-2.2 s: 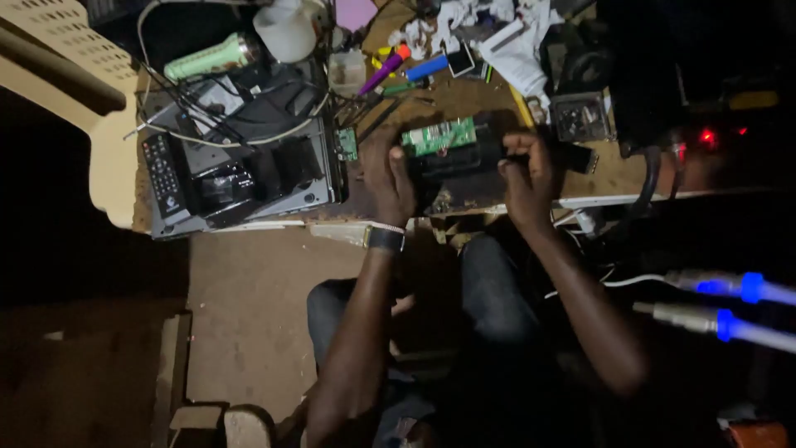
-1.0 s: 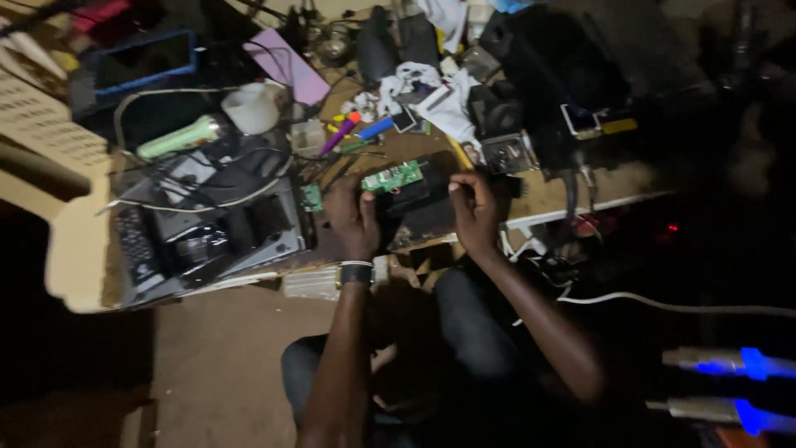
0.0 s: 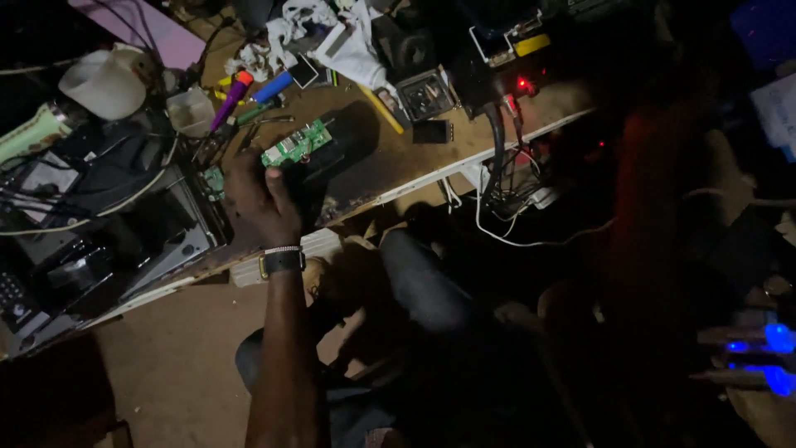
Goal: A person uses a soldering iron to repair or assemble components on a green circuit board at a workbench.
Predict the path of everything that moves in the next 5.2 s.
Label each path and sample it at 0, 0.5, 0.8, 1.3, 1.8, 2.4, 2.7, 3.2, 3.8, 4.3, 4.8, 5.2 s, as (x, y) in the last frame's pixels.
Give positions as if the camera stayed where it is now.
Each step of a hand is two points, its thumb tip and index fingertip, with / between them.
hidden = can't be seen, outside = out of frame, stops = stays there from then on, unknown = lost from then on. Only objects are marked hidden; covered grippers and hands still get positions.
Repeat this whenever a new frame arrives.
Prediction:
black-handled soldering iron: hidden hidden hidden (389, 161) (405, 151) (396, 162) (392, 162) (351, 198) (272, 252) (352, 309) (358, 294) (346, 265)
black speaker with green circuit board: (308, 154) (308, 154) (309, 153) (305, 158) (279, 145) (267, 141) stops
left hand: (272, 173)/(259, 149) (270, 170)/(259, 149) (273, 169)/(259, 151) (258, 181)/(253, 159) (245, 161)/(220, 155) (252, 177)/(192, 162) (249, 179)/(183, 166) (342, 224)/(336, 200) (295, 249)/(299, 246) (366, 310)/(368, 311) (356, 296)/(368, 291) (348, 270)/(359, 264)
right hand: (604, 156)/(584, 147) (546, 151)/(530, 144) (528, 163)/(510, 156) (435, 152)/(422, 149) (453, 142)/(432, 141) (441, 151)/(420, 151) (441, 153)/(418, 151) (399, 196)/(386, 201) (365, 285)/(355, 288) (361, 151)/(360, 145) (357, 180)/(359, 183) (372, 161)/(361, 158)

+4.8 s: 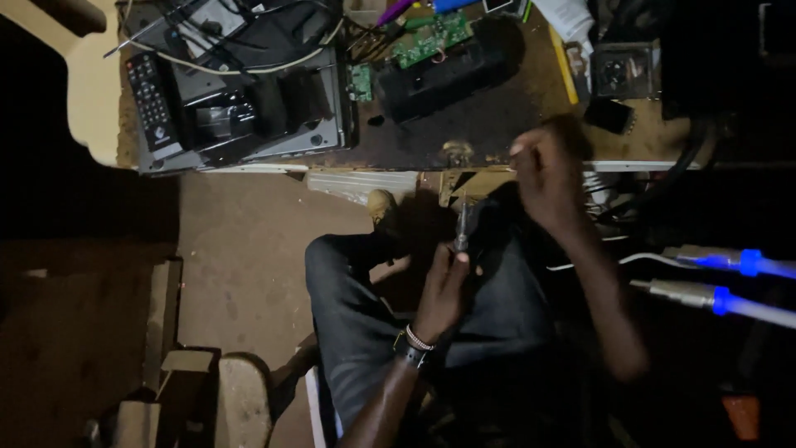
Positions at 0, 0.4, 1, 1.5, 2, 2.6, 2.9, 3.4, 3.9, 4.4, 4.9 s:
black-handled soldering iron: (460, 253) (458, 219) (462, 219) (461, 213) stops
left hand: (459, 254)/(470, 253) (460, 225)/(469, 223) (464, 225)/(474, 224) (460, 218)/(474, 222) (463, 213)/(475, 220) (468, 211)/(471, 222) (469, 211)/(472, 223) (472, 213)/(473, 220) (468, 212)/(477, 218) (462, 213)/(468, 216) (467, 216)/(463, 217)
right hand: (522, 139)/(521, 143) (545, 125)/(535, 116) (515, 133)/(513, 130) (500, 146)/(493, 143) (479, 141)/(472, 133) (467, 145)/(464, 140) stops

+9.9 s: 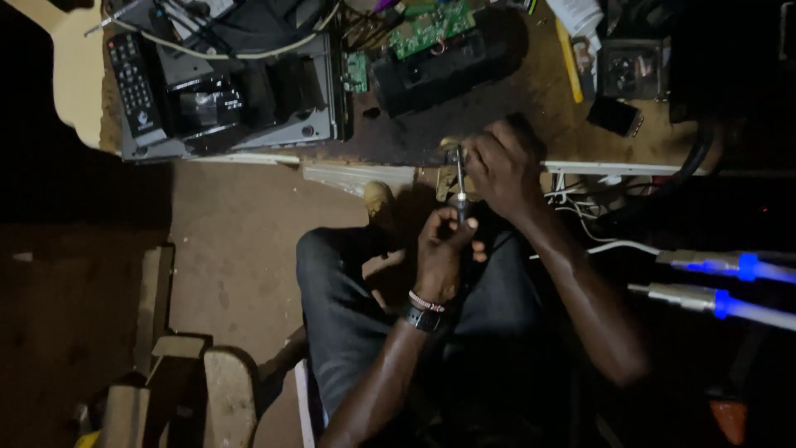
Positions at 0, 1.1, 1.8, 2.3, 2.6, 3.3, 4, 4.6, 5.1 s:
left hand: (472, 220)/(463, 218) (461, 222)/(467, 215) (455, 222)/(462, 222) (452, 221)/(468, 220) (450, 221)/(469, 221) (470, 225)/(455, 219) (452, 220)/(466, 225) stops
right hand: (470, 147)/(470, 147) (468, 146)/(471, 149) (472, 146)/(472, 152) (473, 145)/(471, 150) (472, 147)/(472, 153) (481, 134)/(478, 129) (482, 147)/(477, 140) (471, 155)/(468, 149) (472, 149)/(470, 149)

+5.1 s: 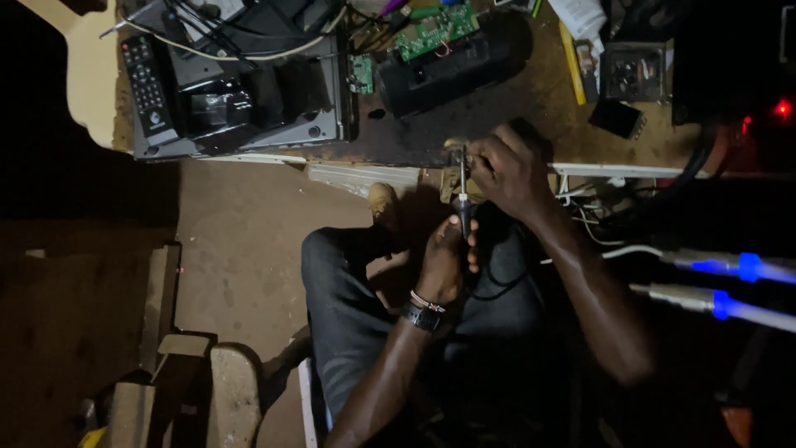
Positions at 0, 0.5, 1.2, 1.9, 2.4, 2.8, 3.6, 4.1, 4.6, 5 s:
black-handled soldering iron: (464, 209) (463, 208) (463, 209) (462, 212) (461, 212) (460, 213) (466, 236) (386, 202) (440, 203) (546, 119)
left hand: (457, 217)/(475, 225) (459, 221)/(475, 225) (454, 217)/(474, 224) (454, 220)/(475, 225) (457, 223)/(474, 224) (455, 221)/(474, 225) (464, 250)/(481, 243) (407, 210)/(401, 201) (450, 211)/(435, 217) (482, 145)/(396, 98)
right hand: (475, 150)/(474, 150) (471, 149)/(472, 147) (478, 141)/(474, 143) (479, 148)/(477, 155) (478, 147)/(473, 147) (479, 154)/(476, 153) (557, 129)/(548, 123) (483, 218)/(468, 211) (465, 254)/(478, 184) (567, 155)/(567, 118)

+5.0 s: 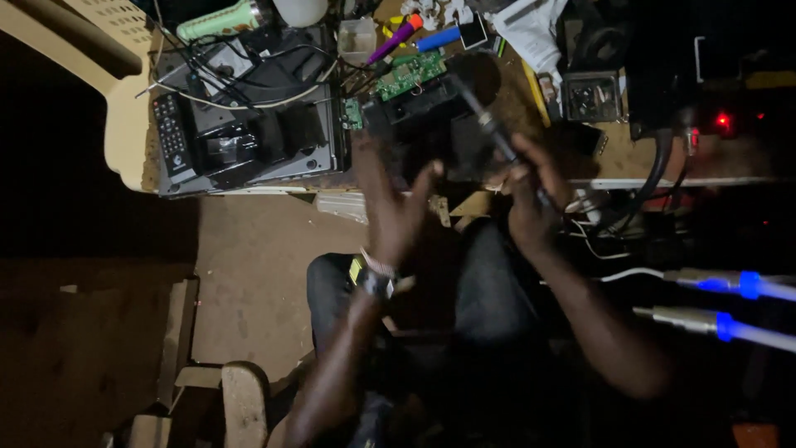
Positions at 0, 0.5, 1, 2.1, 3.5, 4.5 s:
black-handled soldering iron: (500, 139) (506, 134) (500, 136) (520, 125) (529, 137) (521, 147)
black speaker with green circuit board: (422, 96) (423, 103) (431, 123) (430, 124) (438, 124) (437, 110)
left hand: (445, 164)/(371, 129) (413, 150)/(376, 63) (413, 163)/(396, 101) (418, 164)/(392, 100) (433, 156)/(408, 96) (431, 122)/(425, 105)
right hand: (519, 168)/(520, 138) (518, 165)/(523, 135) (517, 164)/(517, 138) (538, 144)/(536, 120) (546, 150)/(547, 135) (530, 156)/(533, 143)

